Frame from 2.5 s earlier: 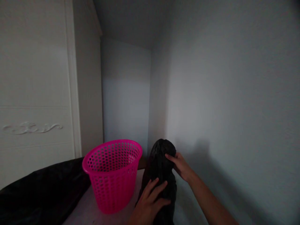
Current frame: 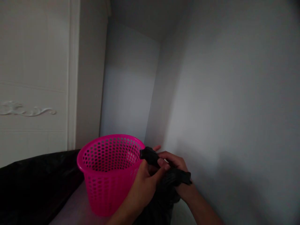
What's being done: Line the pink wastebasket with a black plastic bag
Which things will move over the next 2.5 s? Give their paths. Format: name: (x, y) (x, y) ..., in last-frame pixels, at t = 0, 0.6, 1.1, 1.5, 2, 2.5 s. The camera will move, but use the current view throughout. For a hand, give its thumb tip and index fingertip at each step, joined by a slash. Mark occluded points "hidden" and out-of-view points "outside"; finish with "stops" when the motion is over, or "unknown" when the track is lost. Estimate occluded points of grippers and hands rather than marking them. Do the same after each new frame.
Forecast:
black plastic bag with handles: (164, 194) (162, 190) (166, 193) (162, 198) (165, 200) (157, 196)
left hand: (169, 162)/(159, 147) (157, 163)/(155, 147) (160, 175)/(167, 154) (156, 172)/(166, 168) (157, 176)/(166, 174) (156, 156)/(155, 162)
right hand: (158, 161)/(155, 161) (167, 164)/(156, 160) (161, 156)/(158, 162) (158, 164)/(160, 174) (158, 173)/(164, 185) (162, 177)/(160, 155)

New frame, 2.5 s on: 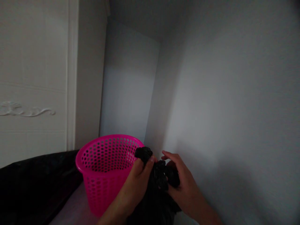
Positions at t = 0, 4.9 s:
black plastic bag with handles: (157, 197) outside
black plastic bag: (37, 186) (119, 109)
left hand: (156, 157)/(155, 162) (75, 101)/(86, 106)
right hand: (162, 178)/(160, 156) (139, 101)/(136, 101)

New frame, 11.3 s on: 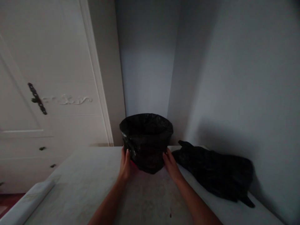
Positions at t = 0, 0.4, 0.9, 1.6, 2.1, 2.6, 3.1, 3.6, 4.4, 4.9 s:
pink perforated wastebasket: (135, 166) (146, 167) hidden hidden hidden hidden hidden hidden hidden hidden
left hand: (128, 149)/(128, 142) (130, 152)/(128, 143) (136, 152)/(130, 143) (130, 150)/(128, 145) (130, 150)/(128, 145) (130, 150)/(128, 146) (130, 150)/(128, 145) (130, 150)/(128, 146) (128, 150)/(129, 146) (118, 145)/(120, 143)
right hand: (163, 152)/(161, 145) (164, 154)/(166, 143) (162, 153)/(164, 143) (166, 151)/(165, 144) (166, 151)/(165, 144) (166, 151)/(165, 144) (167, 151)/(166, 144) (167, 150)/(166, 144) (167, 151)/(167, 144) (176, 147)/(173, 144)

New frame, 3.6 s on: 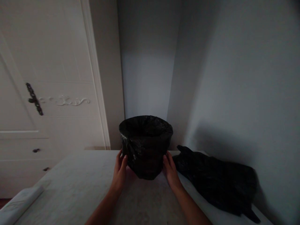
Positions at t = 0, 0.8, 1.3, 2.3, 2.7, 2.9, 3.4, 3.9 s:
black plastic bag: (146, 148) (146, 148) (146, 148) (143, 145) (144, 142) (145, 144) (143, 146) (144, 129)
left hand: (126, 155)/(124, 149) (124, 155)/(125, 150) (113, 149)/(115, 146) (121, 122)/(121, 121) (121, 120)/(120, 116) (122, 124)/(120, 120) (121, 122)/(121, 120) (120, 102)/(117, 101)
right hand: (165, 156)/(164, 148) (165, 156)/(165, 148) (175, 152)/(172, 148) (169, 125)/(167, 127) (171, 119)/(169, 122) (172, 120)/(170, 122) (169, 120)/(171, 123) (168, 100)/(167, 102)

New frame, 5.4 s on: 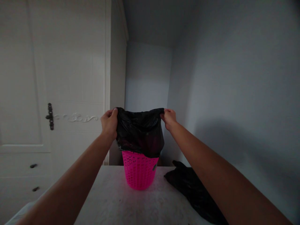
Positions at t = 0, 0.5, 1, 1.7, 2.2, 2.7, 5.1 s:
black plastic bag: (140, 131) (138, 125) (147, 121) (133, 121) (107, 115) (75, 166) (86, 172)
left hand: (118, 108)/(118, 111) (123, 109)/(124, 106) (134, 113)/(133, 112) (118, 119)/(119, 118) (125, 124)/(132, 111) (106, 153)/(106, 150) unknown
right hand: (164, 109)/(163, 109) (149, 139)/(148, 116) (166, 118)/(164, 112) (146, 121)/(144, 119) (130, 121)/(125, 117) (164, 139)/(163, 138) (164, 168)/(161, 164)

